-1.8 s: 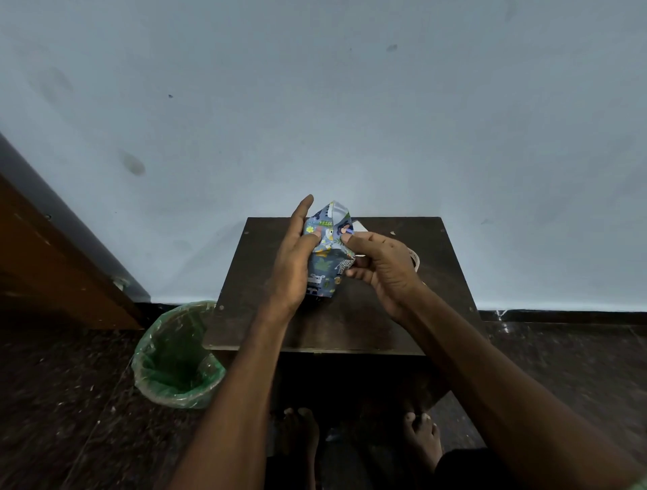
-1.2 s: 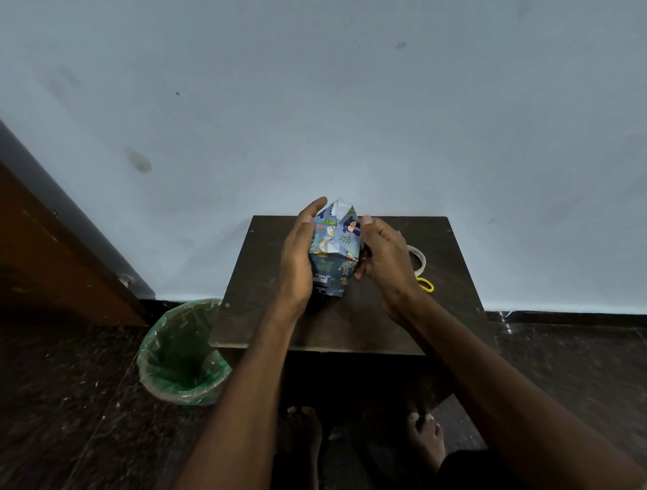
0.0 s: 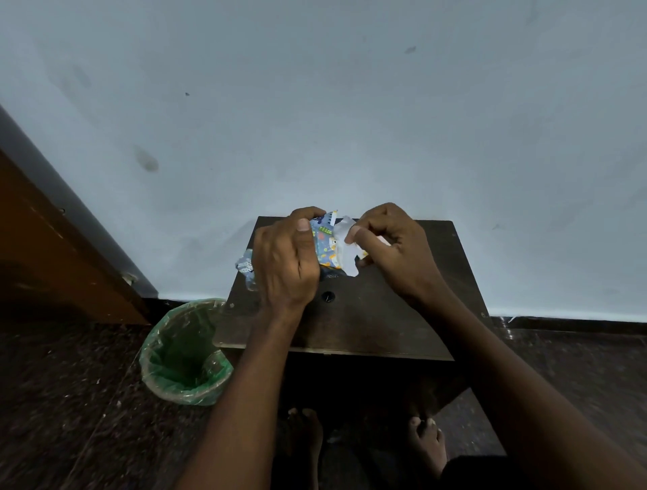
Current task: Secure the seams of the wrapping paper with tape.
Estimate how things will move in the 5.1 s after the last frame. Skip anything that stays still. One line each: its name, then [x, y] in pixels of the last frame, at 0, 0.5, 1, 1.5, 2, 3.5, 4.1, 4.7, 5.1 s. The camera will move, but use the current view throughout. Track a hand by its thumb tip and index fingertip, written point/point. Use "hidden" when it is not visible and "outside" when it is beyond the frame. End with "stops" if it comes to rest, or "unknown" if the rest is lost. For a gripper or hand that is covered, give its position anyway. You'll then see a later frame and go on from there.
package in blue patterned wrapping paper: [303, 253] [301, 261] [299, 254] [302, 243] [301, 242] [304, 292] stops
yellow-handled scissors: [431, 289] [431, 289] [431, 289] [431, 289] [431, 289] [431, 289] [431, 289] [431, 289] [417, 287]
left hand: [295, 217]/[319, 213] [355, 250]/[327, 216] [345, 253]/[331, 228] [322, 248]/[328, 211] [309, 253]/[333, 216] [359, 289]/[335, 241] [356, 277]/[337, 244] [341, 266]/[333, 250] [346, 266]/[329, 251]
right hand: [358, 231]/[352, 242] [340, 246]/[343, 253] [353, 244]/[347, 245] [340, 259]/[356, 246] [376, 249]/[373, 255] [360, 274]/[361, 273] [359, 270]/[363, 275] [423, 280]/[424, 278] [424, 284]/[420, 275]

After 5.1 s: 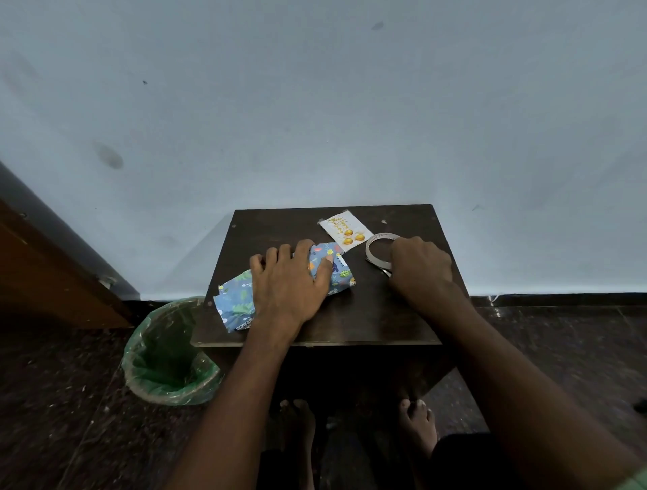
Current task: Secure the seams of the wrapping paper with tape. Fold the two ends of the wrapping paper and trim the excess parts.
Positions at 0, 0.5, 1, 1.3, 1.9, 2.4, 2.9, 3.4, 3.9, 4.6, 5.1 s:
package in blue patterned wrapping paper: [284, 285] [284, 286] [286, 286] [285, 286] [276, 251] [282, 260] [259, 256] [259, 253] [264, 253] [262, 254] [268, 273]
yellow-handled scissors: [389, 275] [375, 285] [364, 256] [364, 246] [365, 219] [369, 220] [336, 265] [334, 263] [337, 257] [336, 258] [332, 262]
left hand: [325, 256]/[307, 242] [326, 256]/[307, 242] [333, 267]/[325, 249] [337, 267]/[322, 252] [300, 271]/[315, 221] [318, 282]/[321, 215] [302, 270]/[291, 204] [289, 269]/[294, 203] [292, 270]/[302, 205] [289, 270]/[300, 205] [325, 273]/[307, 224]
right hand: [404, 269]/[401, 261] [397, 287]/[374, 283] [364, 270]/[356, 263] [354, 259]/[356, 260] [352, 231]/[352, 222] [356, 229]/[355, 220] [337, 281]/[332, 274] [335, 282]/[331, 274] [334, 273]/[331, 266] [336, 276]/[332, 271] [326, 275]/[327, 276]

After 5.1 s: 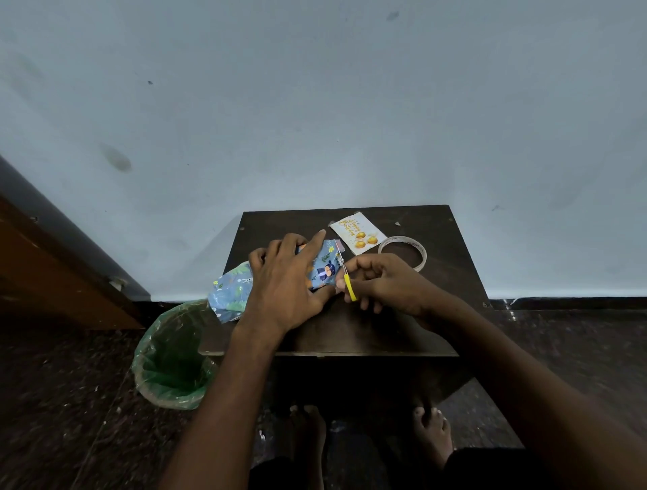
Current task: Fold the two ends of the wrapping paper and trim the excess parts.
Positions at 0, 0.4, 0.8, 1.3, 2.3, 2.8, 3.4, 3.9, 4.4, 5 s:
left hand: [337, 280]/[317, 227] [336, 262]/[322, 239] [337, 264]/[322, 239] [337, 270]/[323, 240] [335, 262]/[323, 242] [336, 267]/[325, 243] stops

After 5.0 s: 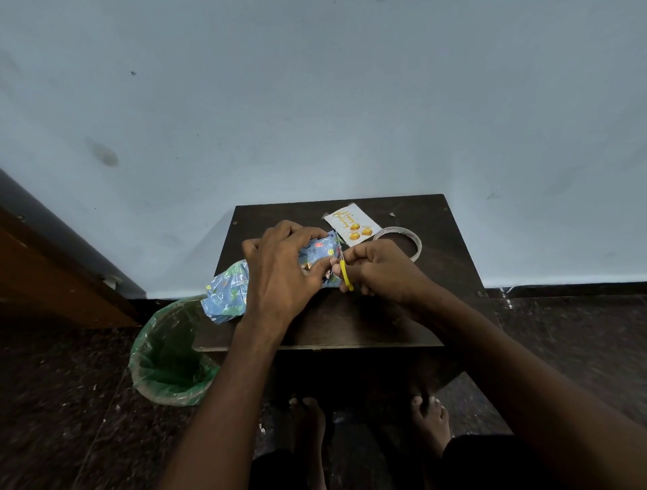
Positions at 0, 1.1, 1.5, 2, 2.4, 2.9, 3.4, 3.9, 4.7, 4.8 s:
package in blue patterned wrapping paper: [272, 276] [270, 276] [270, 278] [268, 278] [265, 275] [272, 273] [278, 266] [287, 246] [299, 239] [300, 239]
yellow-handled scissors: [343, 265] [370, 286] [350, 284] stops
small scrap of wrapping paper: hidden [349, 270] [349, 270] [350, 266] [394, 214] [397, 221] stops
left hand: [330, 260]/[322, 237] [316, 247]/[319, 231] [322, 246]/[327, 236] [327, 238]/[335, 226] [350, 222]/[358, 210] [370, 224]/[377, 213] [319, 289]/[289, 229] [326, 265]/[306, 212] [288, 249]/[301, 214] [289, 238]/[298, 207]
right hand: [337, 268]/[334, 273] [387, 271]/[379, 262] [389, 257]/[378, 251] [370, 254]/[363, 261] [408, 216]/[400, 216] [426, 219]/[414, 194] [336, 251]/[330, 248] [372, 200]/[364, 212] [331, 236]/[331, 222] [329, 235]/[328, 223]

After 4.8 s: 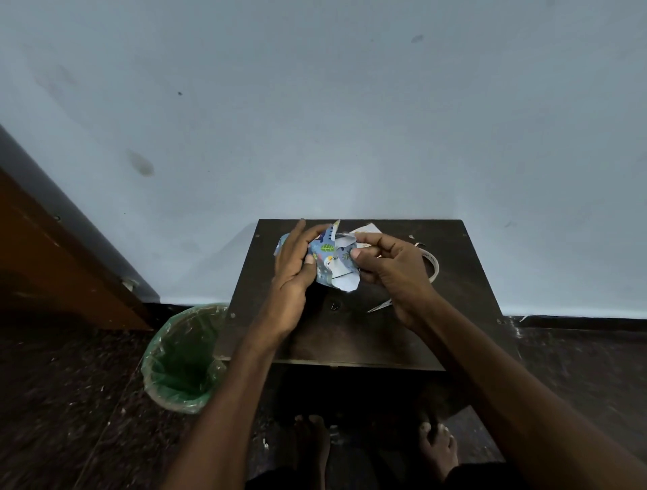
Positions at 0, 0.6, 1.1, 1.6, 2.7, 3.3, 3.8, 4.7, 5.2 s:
package in blue patterned wrapping paper: [326, 257] [327, 259] [323, 253] [329, 249] [331, 246] [336, 250] [331, 251] [337, 245] [331, 247]
left hand: [315, 255]/[326, 226] [320, 246]/[322, 226] [335, 272]/[316, 224] [315, 259]/[294, 211] [312, 255]/[322, 237] [353, 277]/[333, 227] [338, 267]/[331, 234] [318, 247]/[315, 220] [316, 245]/[315, 222]
right hand: [353, 254]/[353, 242] [345, 250]/[342, 232] [332, 257]/[341, 222] [331, 263]/[342, 220] [372, 247]/[349, 224] [370, 244]/[352, 236] [362, 249]/[344, 238] [354, 245]/[359, 228] [351, 240]/[353, 228]

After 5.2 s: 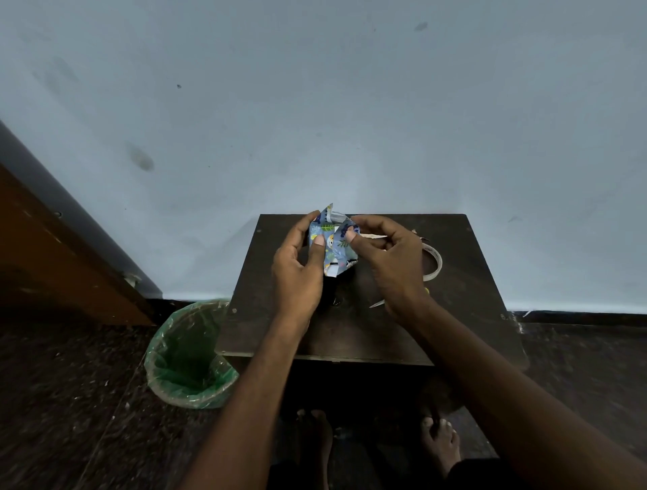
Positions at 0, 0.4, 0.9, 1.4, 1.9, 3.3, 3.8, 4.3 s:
package in blue patterned wrapping paper: [333, 242] [337, 243] [326, 240] [320, 231] [330, 225] [334, 246] [335, 249] [339, 255]
left hand: [318, 240]/[317, 216] [324, 238]/[323, 220] [325, 237]/[313, 223] [312, 231]/[289, 225] [332, 235]/[324, 221] [322, 233]/[321, 220] [324, 230]/[324, 219] [332, 238]/[331, 223]
right hand: [353, 235]/[355, 222] [338, 234]/[353, 219] [348, 235]/[345, 237] [341, 257]/[334, 228] [347, 236]/[346, 225] [354, 229]/[359, 216] [347, 237]/[347, 229] [349, 237]/[350, 236]

